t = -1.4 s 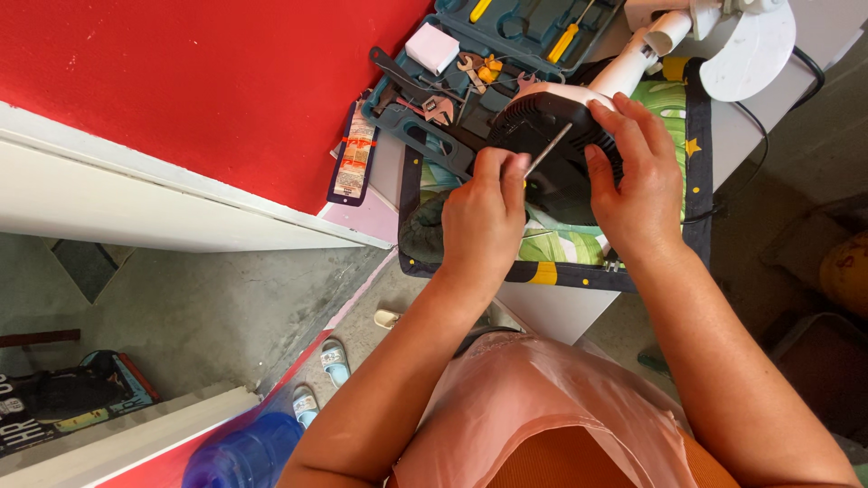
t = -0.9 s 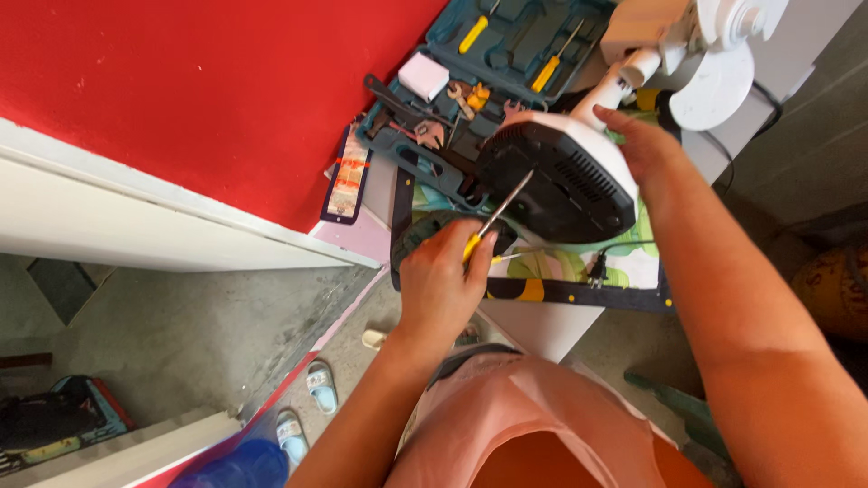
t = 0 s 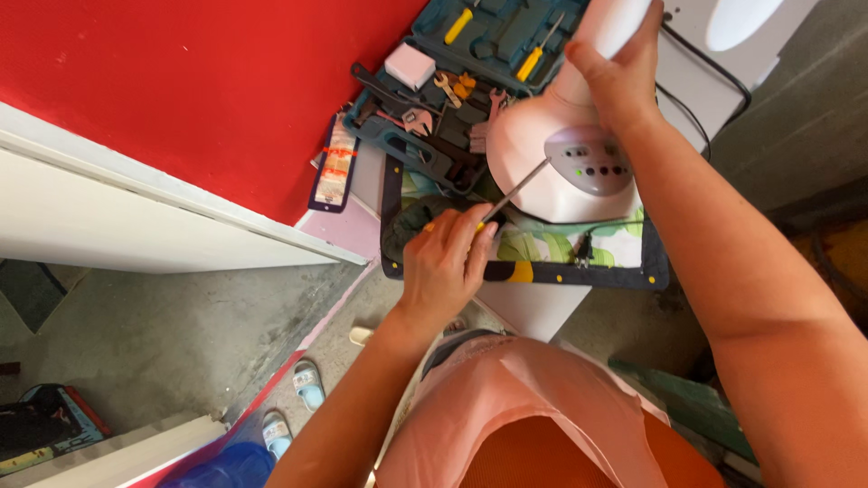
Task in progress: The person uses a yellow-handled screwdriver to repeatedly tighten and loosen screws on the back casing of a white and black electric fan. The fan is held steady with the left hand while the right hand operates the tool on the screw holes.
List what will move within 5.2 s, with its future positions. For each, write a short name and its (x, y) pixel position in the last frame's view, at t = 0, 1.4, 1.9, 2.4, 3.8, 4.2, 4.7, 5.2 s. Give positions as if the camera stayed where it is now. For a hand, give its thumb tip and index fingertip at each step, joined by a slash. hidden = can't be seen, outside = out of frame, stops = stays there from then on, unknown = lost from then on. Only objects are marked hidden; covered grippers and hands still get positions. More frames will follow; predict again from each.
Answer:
white and black electric fan: (570, 136) (572, 156) (578, 163) (573, 157) stops
large yellow-handled screwdriver: (483, 222) (487, 166) (492, 162) (450, 205) (412, 221) (442, 210) (460, 231) (451, 220)
small yellow-handled screwdriver: (490, 237) (490, 237) (490, 237) (490, 237) (490, 237) (490, 237) (477, 236) (469, 231)
left hand: (487, 222)/(481, 205) (524, 171)/(487, 149) (545, 172)/(492, 144) (479, 201)/(453, 183) (431, 209)/(428, 212) (466, 239)/(443, 195) (479, 248)/(471, 224) (449, 220)/(447, 212)
right hand: (575, 47)/outside (571, 100)/(572, 108) (650, 151)/(641, 141) (555, 256)/(552, 245) (494, 453)/(472, 447) (501, 263)/(501, 260) (507, 255)/(510, 247) (526, 249)/(530, 244)

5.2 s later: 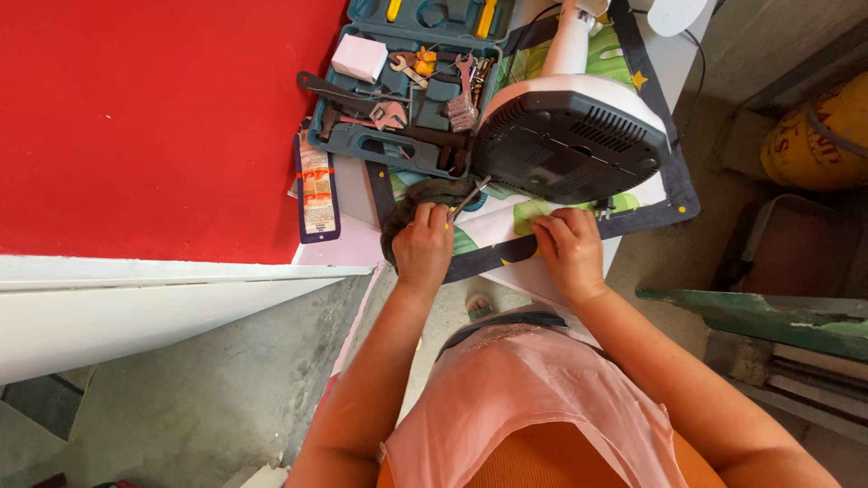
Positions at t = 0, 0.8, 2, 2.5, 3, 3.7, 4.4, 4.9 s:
white and black electric fan: (570, 119) (570, 119) (565, 114) (563, 111) (570, 107) (580, 107) stops
large yellow-handled screwdriver: (450, 218) (512, 251) (575, 227) (589, 205) (585, 208) (580, 209) (597, 206) (603, 202)
left hand: (449, 219)/(444, 212) (519, 267)/(511, 242) (583, 238)/(570, 218) (597, 219)/(580, 204) (586, 199)/(590, 208) (573, 197)/(578, 206) (599, 209)/(595, 219) (618, 211)/(596, 212)
right hand: (537, 228)/(540, 221) (612, 197)/(660, 151) (587, 173)/(625, 99) (588, 173)/(626, 99) (593, 169)/(633, 96) (601, 183)/(623, 130) (598, 164)/(626, 148) (603, 165)/(619, 154)

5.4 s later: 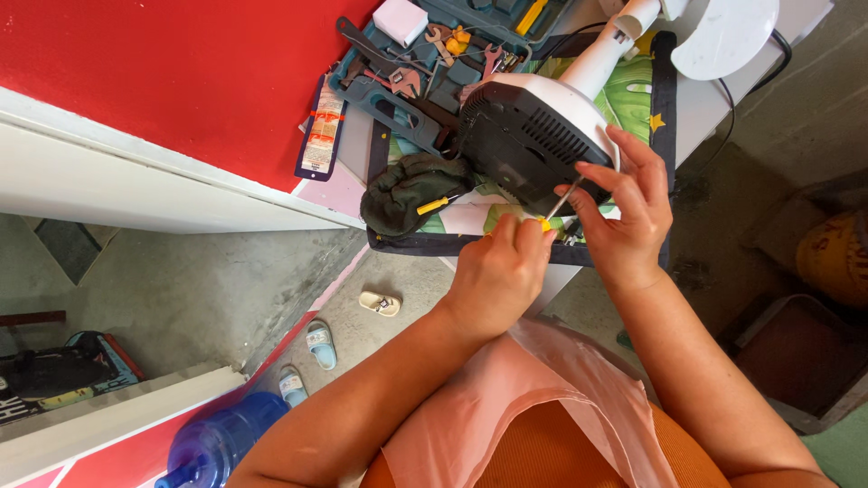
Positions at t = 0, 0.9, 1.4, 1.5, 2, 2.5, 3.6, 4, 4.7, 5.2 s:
white and black electric fan: (545, 122) (546, 124) (544, 123) (545, 122) (549, 125) (552, 125) (544, 128) (545, 137) (500, 106) (498, 107)
large yellow-handled screwdriver: (547, 222) (544, 229) (542, 232) (542, 232) (542, 228) (538, 232) (543, 238) (541, 254) (448, 266) (436, 260)
left hand: (558, 237)/(535, 232) (555, 250)/(533, 224) (555, 245)/(527, 219) (553, 244)/(532, 232) (549, 242)/(533, 225) (555, 240)/(533, 226) (554, 238)/(537, 220) (560, 256)/(542, 243) (458, 268)/(451, 259) (449, 257)/(442, 249)
right hand: (563, 187)/(576, 174) (572, 178)/(577, 181) (571, 182)/(579, 183) (571, 181)/(577, 182) (580, 189)/(604, 162) (577, 185)/(613, 164) (622, 110)/(621, 103) (570, 70)/(570, 82) outside outside

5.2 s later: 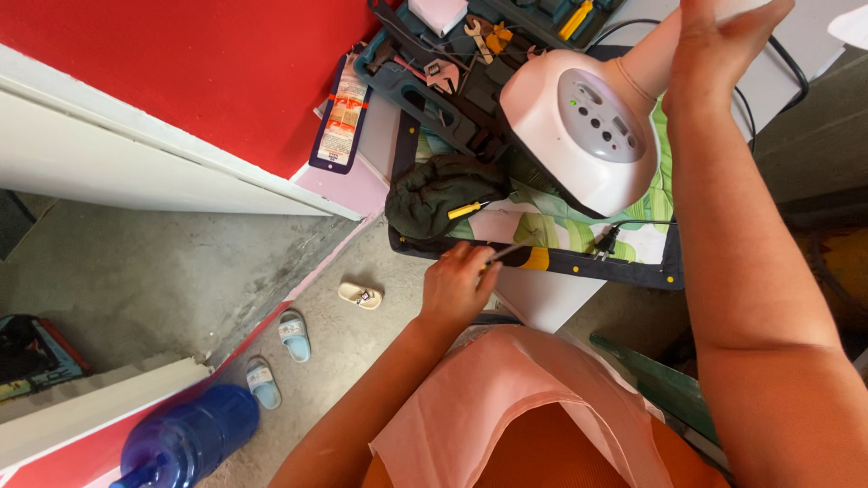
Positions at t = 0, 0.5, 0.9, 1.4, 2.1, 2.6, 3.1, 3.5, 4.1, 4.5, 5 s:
white and black electric fan: (597, 115) (619, 107) (672, 80) outside outside (721, 6) (667, 37) (641, 63) (608, 76) (591, 84) (570, 91)
large yellow-handled screwdriver: (483, 266) (473, 140) (497, 115) (513, 89) (519, 79) (638, 176) (617, 176) (594, 182) (571, 162) (556, 165) (538, 170)
left hand: (497, 264)/(489, 255) (524, 144)/(495, 92) (538, 128)/(536, 99) (570, 76)/(556, 76) (555, 74)/(532, 51) (631, 188)/(647, 158) (617, 189)/(625, 161) (585, 210)/(609, 154) (574, 192)/(578, 170) (572, 159)/(538, 176) (545, 173)/(523, 164)
right hand: (690, 1)/outside (662, 40)/(652, 66) (713, 22)/(673, 47) (846, 32)/(736, 30) (728, 128)/(735, 106) (628, 128)/(677, 103) (599, 140)/(652, 107) (583, 155)/(646, 115) (576, 155)/(638, 115) (562, 157)/(630, 115) (553, 157)/(620, 114)

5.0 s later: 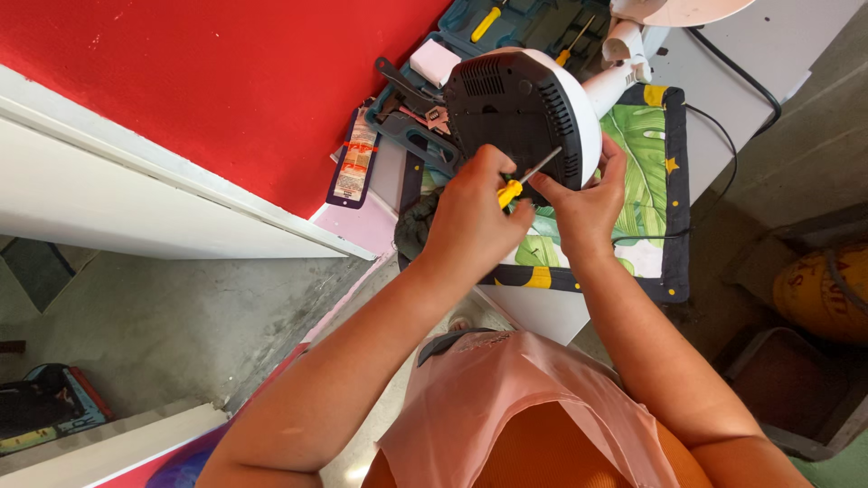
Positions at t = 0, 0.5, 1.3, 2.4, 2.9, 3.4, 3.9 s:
left hand: (521, 189)/(502, 182) (519, 178)/(517, 188) (530, 194)/(508, 190) (530, 195)/(501, 179) (524, 177)/(513, 191) (523, 185)/(514, 186) (528, 191)/(506, 205)

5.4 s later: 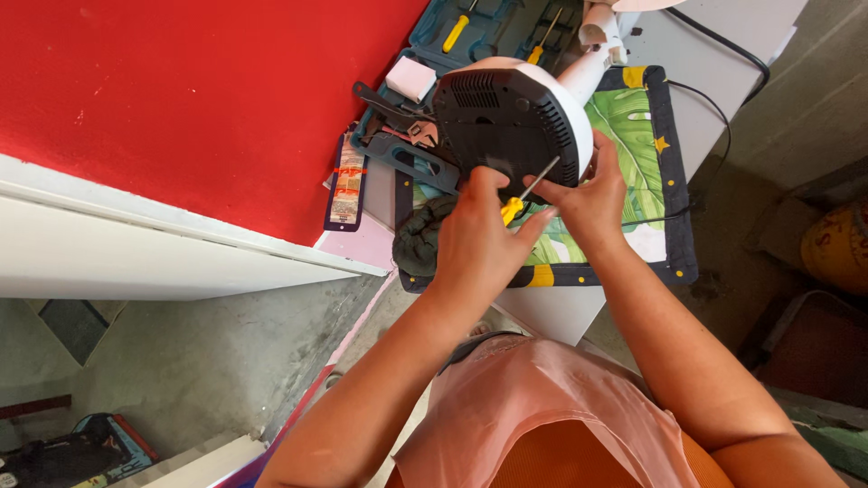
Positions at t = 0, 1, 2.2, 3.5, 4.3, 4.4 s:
white and black electric fan: (518, 119) (516, 118) (530, 127) (559, 135) (546, 118) (547, 119)
large yellow-handled screwdriver: (518, 202) (511, 206) (540, 224) (486, 259) (516, 245) (516, 245)
left hand: (530, 201)/(501, 193) (512, 198)/(506, 208) (537, 207)/(551, 227) (497, 260)/(488, 257) (528, 247)/(514, 239) (528, 248)/(515, 241)
right hand: (530, 179)/(580, 132) (525, 180)/(578, 130) (615, 135)/(585, 135) (586, 85)/(610, 60) (552, 76)/(531, 88) (549, 78)/(529, 92)

